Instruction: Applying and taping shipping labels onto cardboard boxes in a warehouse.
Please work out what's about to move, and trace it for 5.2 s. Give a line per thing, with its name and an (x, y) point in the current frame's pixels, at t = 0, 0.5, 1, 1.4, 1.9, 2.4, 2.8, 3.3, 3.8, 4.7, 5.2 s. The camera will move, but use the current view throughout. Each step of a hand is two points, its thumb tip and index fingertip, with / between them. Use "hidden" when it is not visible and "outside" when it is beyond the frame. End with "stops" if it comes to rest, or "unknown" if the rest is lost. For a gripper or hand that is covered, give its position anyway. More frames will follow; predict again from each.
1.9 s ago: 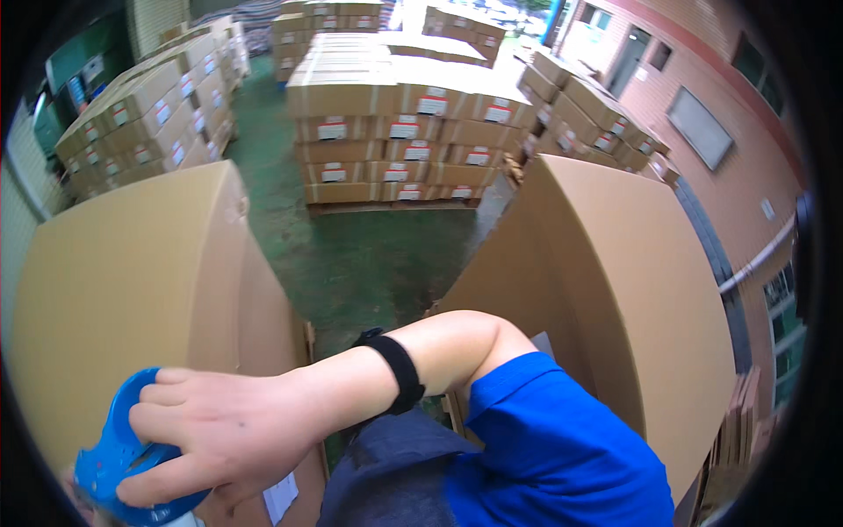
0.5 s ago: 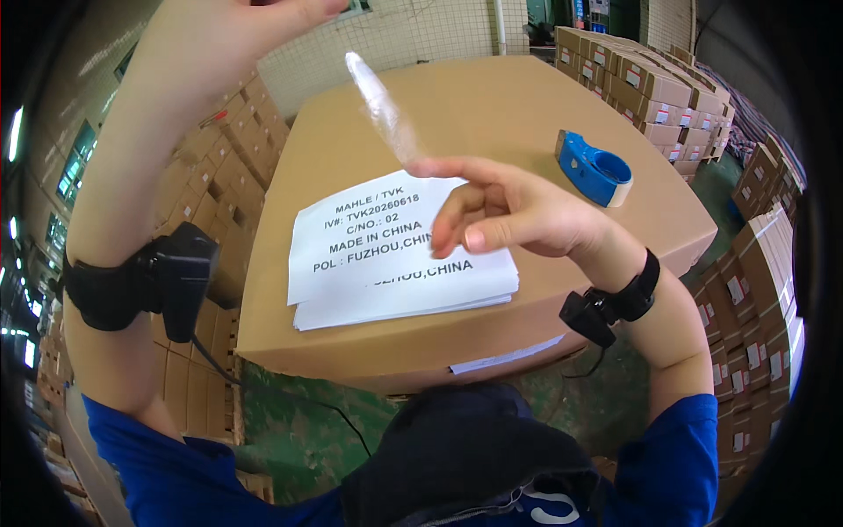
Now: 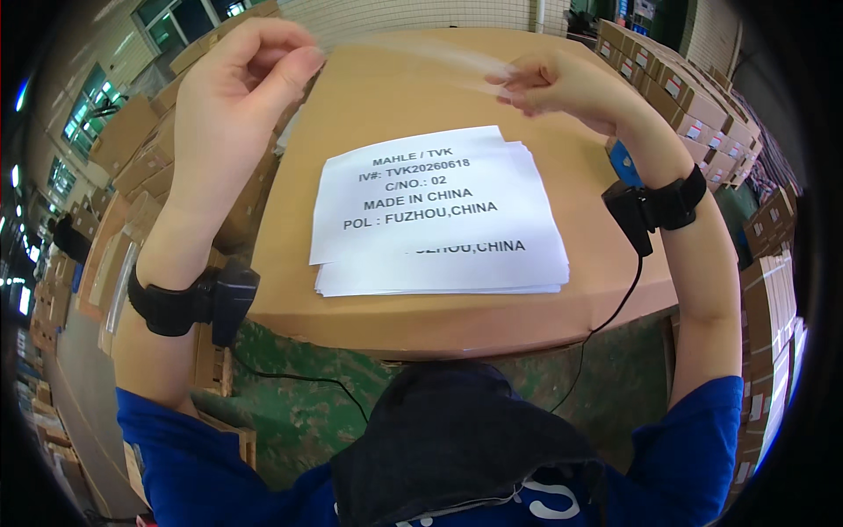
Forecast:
strip of clear tape: (415, 53) (406, 43) (412, 38) (396, 82) (408, 106) (415, 117) (436, 51) (711, 109) (748, 158) hidden (783, 184)
shipping label sheet C/NO. 02: (419, 194) (419, 194) (419, 194) (419, 194) (419, 194) (433, 187) (395, 84) (696, 172) (732, 224) hidden (764, 194)
left hand: (314, 56)/(312, 46) (284, 41)/(279, 27) (293, 38)/(290, 37) (300, 77)/(296, 82) (337, 119)/(327, 127) (349, 137)/(338, 139) (304, 61)/(300, 54) unknown
right hand: (518, 99)/(507, 92) (508, 88)/(503, 84) (525, 65)/(522, 64) (505, 76)/(497, 65) (489, 97)/(490, 95) (484, 115)/(489, 106) (554, 86)/(562, 87) (697, 161)/(697, 159) (719, 196)/(718, 195) (784, 224)/(781, 223) (791, 239)/(789, 242)

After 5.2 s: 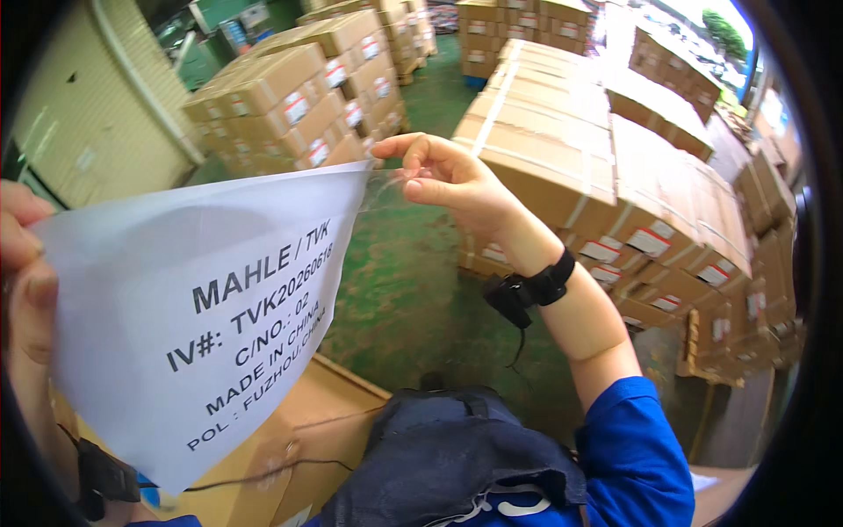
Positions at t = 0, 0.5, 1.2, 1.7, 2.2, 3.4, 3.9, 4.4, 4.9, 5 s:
strip of clear tape: (224, 182) (313, 79) (389, 123) (323, 123) hidden (267, 174) (281, 229) (397, 275) (595, 325) (619, 335)
shipping label sheet C/NO. 02: (211, 316) (302, 154) (391, 149) (321, 141) (334, 131) (269, 197) (292, 237) (398, 270) (545, 328) (568, 332)
right hand: (409, 188)/(420, 184) (413, 121)/(421, 114) (439, 124)/(440, 118) (356, 114)/(358, 113) (360, 107)/(363, 107) (266, 153)/(265, 153) (244, 232)/(242, 234) (334, 299)/(332, 304) (539, 394)/(537, 399) (578, 401)/(577, 405)

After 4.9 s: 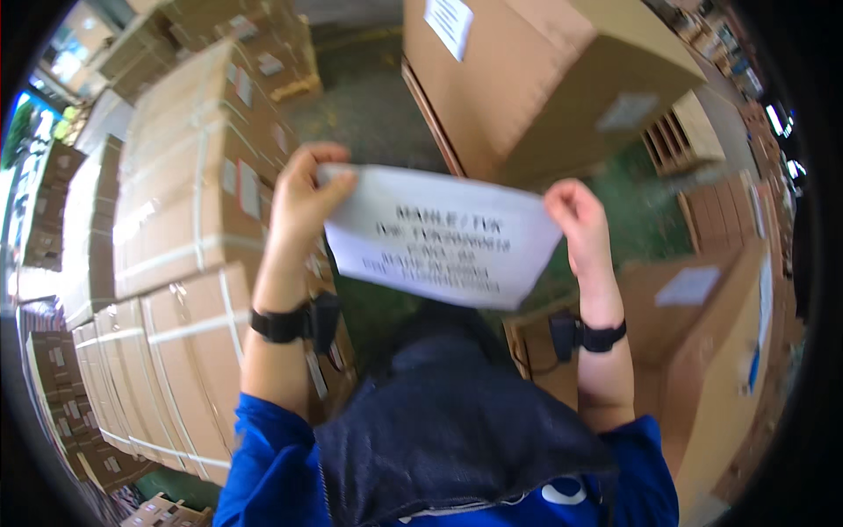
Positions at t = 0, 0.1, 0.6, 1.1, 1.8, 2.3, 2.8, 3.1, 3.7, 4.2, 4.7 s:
strip of clear tape: (445, 178) (421, 143) (342, 33) outside outside outside outside outside (330, 4) hidden hidden
shipping label sheet C/NO. 02: (439, 240) (413, 177) (327, 28) outside outside outside outside outside outside outside outside
left hand: (352, 178)/(344, 158) (336, 149)/(329, 134) (293, 41)/(288, 43) outside outside outside outside outside outside outside/(366, 4) outside
right hand: (549, 202)/(550, 201) (515, 158)/(517, 157) (400, 30)/(403, 31) outside outside (366, 12)/(370, 16) (298, 26)/(295, 35) (271, 18)/(265, 24) (276, 19)/(267, 30) (283, 21)/(290, 26) outside

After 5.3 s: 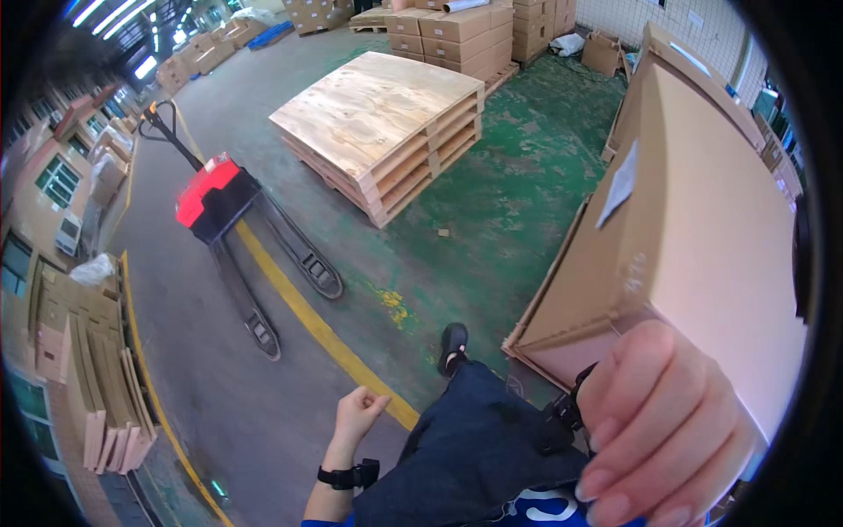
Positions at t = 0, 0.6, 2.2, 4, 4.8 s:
blue tape dispenser: (732, 92) (732, 92) (732, 92) (685, 38) (606, 47)
stack of shipping label sheets: (690, 58) (690, 58) (690, 58) (605, 12) (562, 27)
left hand: (385, 397)/(375, 405) (366, 203)/(357, 202) (641, 26)/(638, 27) (593, 12)/(588, 11) (559, 37)/(549, 35)
right hand: outside/(666, 520) (472, 15)/(469, 11) (652, 64)/(652, 66) (690, 44)/(691, 46) (613, 52)/(611, 52)

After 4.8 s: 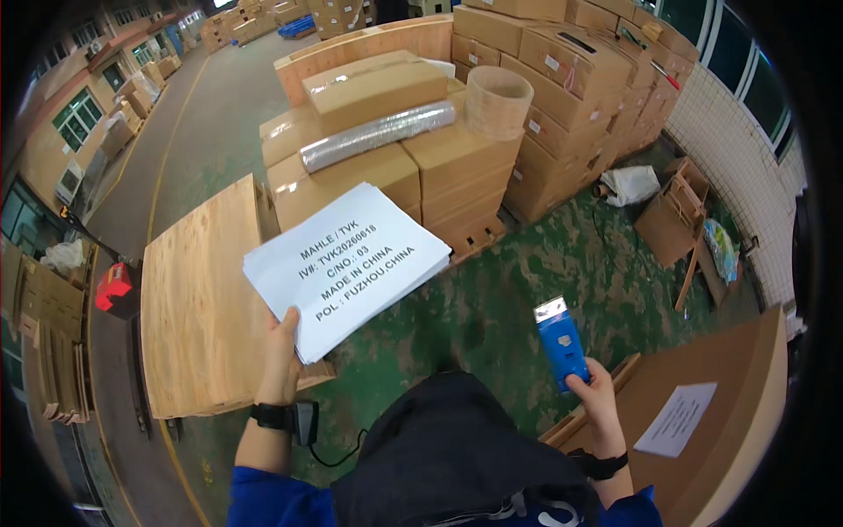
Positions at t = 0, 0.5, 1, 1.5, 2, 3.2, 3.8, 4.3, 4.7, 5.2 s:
blue tape dispenser: (562, 345) (470, 388) (348, 261) (334, 252) stops
stack of shipping label sheets: (345, 267) (328, 244) (334, 251) (340, 250) stops
left hand: (295, 309)/(285, 290) (298, 272)/(286, 255) (312, 274)/(311, 265) (301, 288)/(302, 285) (488, 339)/(485, 339) (674, 308)/(672, 307) (705, 313)/(701, 313) (711, 300)/(708, 299) (713, 301)/(710, 303) (703, 328)/(699, 329)
right hand: (568, 376)/(569, 364) (473, 411)/(481, 396) (356, 291)/(357, 279) (372, 302)/(367, 280) (562, 440)/(563, 434) (653, 426)/(651, 427) (679, 420)/(675, 422) (701, 396)/(698, 399) (712, 372)/(711, 375) (697, 277)/(694, 275)

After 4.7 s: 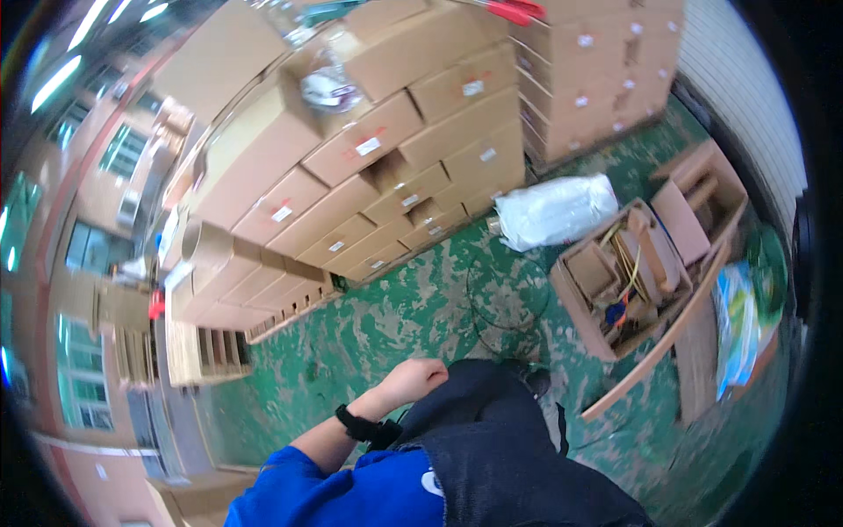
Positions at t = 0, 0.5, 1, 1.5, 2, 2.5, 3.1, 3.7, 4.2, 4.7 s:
white work gloves: hidden (319, 91) (319, 91) (306, 62) (323, 289) outside outside hidden hidden hidden
left hand: (447, 379)/(442, 375) (356, 402)/(356, 398) (354, 434)/(357, 436) (424, 445)/(418, 446) (420, 459)/(429, 463) outside outside unknown
right hand: (571, 471)/(569, 473) (533, 289)/(530, 281) (351, 114)/(346, 104) (321, 63)/(324, 60) (348, 251)/(340, 255) (379, 523)/outside outside unknown

